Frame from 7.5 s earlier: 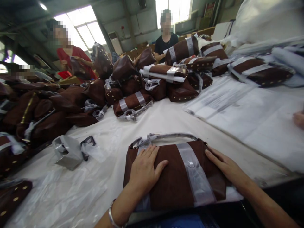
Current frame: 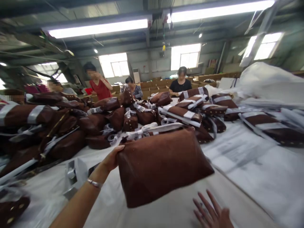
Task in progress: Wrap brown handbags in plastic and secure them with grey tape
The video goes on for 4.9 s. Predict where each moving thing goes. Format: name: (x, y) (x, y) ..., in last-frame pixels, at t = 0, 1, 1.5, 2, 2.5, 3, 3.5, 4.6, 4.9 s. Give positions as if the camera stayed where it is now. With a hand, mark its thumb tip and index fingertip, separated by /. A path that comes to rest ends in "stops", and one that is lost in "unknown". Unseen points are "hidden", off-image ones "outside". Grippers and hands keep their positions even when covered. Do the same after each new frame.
brown handbag with gold zipper and wrapped strap: (162, 165) outside outside outside (171, 225) (166, 209) (178, 224) outside outside
left hand: (128, 147)/(130, 145) (157, 206)/(157, 194) outside/(132, 210) outside outside outside outside outside outside
right hand: (225, 206)/(201, 190) outside outside outside outside unknown

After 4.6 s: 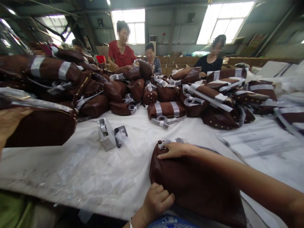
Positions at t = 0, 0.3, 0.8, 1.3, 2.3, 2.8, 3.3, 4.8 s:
brown handbag with gold zipper and wrapped strap: (197, 182) (199, 185) (226, 207) outside outside outside (215, 207) outside
left hand: (172, 197)/(173, 197) (172, 203)/(174, 204) (174, 174)/(166, 152) unknown
right hand: (159, 158)/(161, 151) (162, 158)/(164, 152) (184, 180)/(183, 164) (220, 206)/(204, 195) (213, 191)/(208, 188) (252, 225)/(221, 201) (290, 225)/(261, 208) (179, 217)/(165, 197)

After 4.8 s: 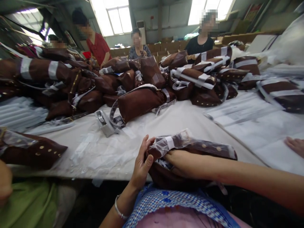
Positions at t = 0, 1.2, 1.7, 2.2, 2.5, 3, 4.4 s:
brown handbag with gold zipper and wrapped strap: (188, 163) (197, 166) (198, 167) (195, 167) (191, 168) (182, 159) (191, 159)
crumpled white stuffing paper: hidden (177, 159) (176, 161) (177, 165) (176, 162) (153, 153) (157, 153)
left hand: (151, 154)/(147, 136) (171, 164)/(169, 152) (158, 162)/(167, 155) (154, 161)/(166, 163) (151, 161)/(157, 159) (188, 159)/(194, 163) (199, 162)/(199, 163)
right hand: (163, 164)/(153, 154) (183, 158)/(177, 158) (190, 171)/(186, 156) (193, 190)/(188, 171) (190, 183)/(191, 178) (236, 163)/(235, 149) (226, 164)/(217, 148)

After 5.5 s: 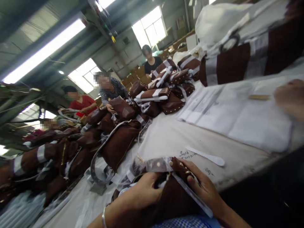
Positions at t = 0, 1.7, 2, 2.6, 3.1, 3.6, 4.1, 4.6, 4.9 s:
brown handbag with gold zipper and wrapped strap: (164, 193) (145, 157) (145, 157) (147, 153) (149, 151) (149, 158) (148, 180) (150, 177) (152, 176)
crumpled white stuffing paper: hidden (134, 159) (134, 159) hidden hidden hidden (157, 178) (136, 171) (135, 170)
left hand: (173, 190)/(176, 176) (107, 154)/(105, 158) (110, 155)/(114, 156) unknown
right hand: (186, 176)/(178, 161) (137, 130)/(141, 129) (126, 130)/(130, 131) (120, 119)/(122, 116) (160, 134)/(162, 127) (165, 140)/(172, 127) (172, 169)/(174, 151) (174, 170)/(173, 151) (180, 167)/(178, 148)

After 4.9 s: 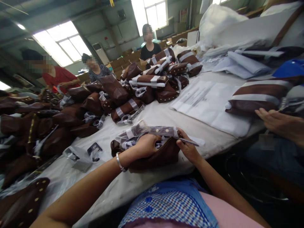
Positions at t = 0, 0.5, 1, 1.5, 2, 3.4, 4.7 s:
brown handbag with gold zipper and wrapped strap: (147, 149) (149, 156) (148, 162) (149, 161) (156, 162) (154, 154) (146, 157)
crumpled white stuffing paper: (130, 145) (126, 155) (127, 155) (128, 155) (155, 158) (126, 156) (137, 162)
left hand: (163, 146)/(162, 145) (160, 152)/(163, 149) (169, 158)/(172, 147) (174, 148)/(171, 137) (148, 169)/(151, 148) (121, 162)/(119, 149) (117, 175)/(115, 162)
right hand: (177, 140)/(174, 127) (178, 144)/(171, 130) (182, 155)/(170, 134) (174, 148)/(172, 136) (178, 150)/(178, 141) (127, 165)/(127, 154) (123, 159)/(126, 158)

